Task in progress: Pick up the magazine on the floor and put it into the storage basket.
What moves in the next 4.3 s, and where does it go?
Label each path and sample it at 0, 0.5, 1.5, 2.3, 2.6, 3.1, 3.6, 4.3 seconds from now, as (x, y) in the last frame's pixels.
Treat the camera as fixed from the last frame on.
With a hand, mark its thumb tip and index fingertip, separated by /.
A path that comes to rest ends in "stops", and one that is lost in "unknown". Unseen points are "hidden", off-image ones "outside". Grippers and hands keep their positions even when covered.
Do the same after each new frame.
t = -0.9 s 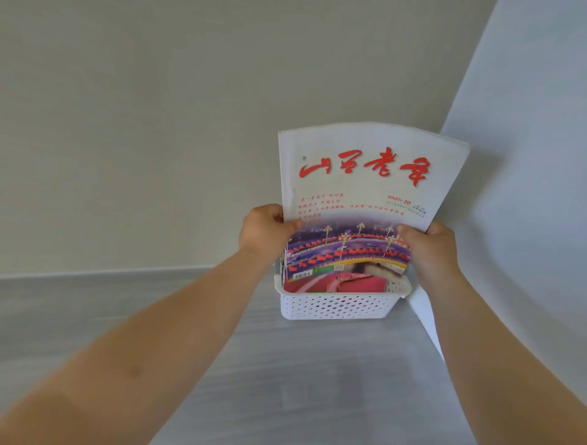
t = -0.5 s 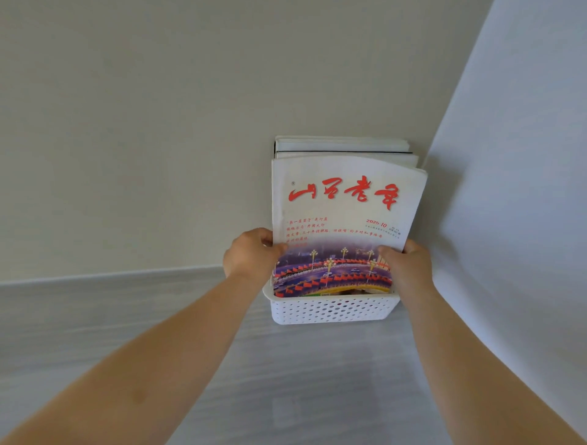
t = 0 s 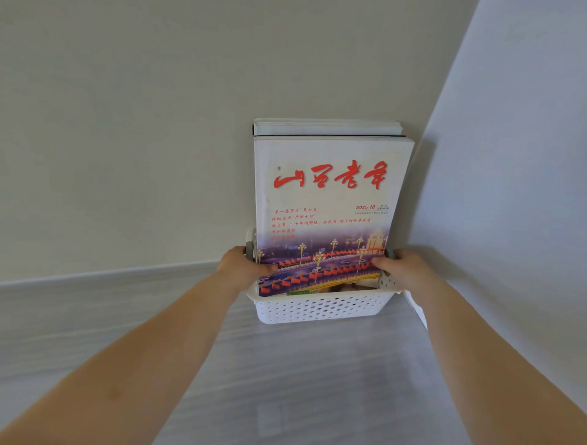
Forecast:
magazine with red Chinese title: (327, 218) (326, 219) (429, 364) outside outside outside outside outside
white perforated storage basket with books: (323, 302) (324, 304) outside outside outside outside outside outside
left hand: (276, 271)/(263, 260) (274, 268)/(256, 269) (309, 393)/(283, 396) outside outside outside outside outside
right hand: (368, 261)/(374, 258) (358, 260)/(368, 252) outside outside outside outside outside unknown

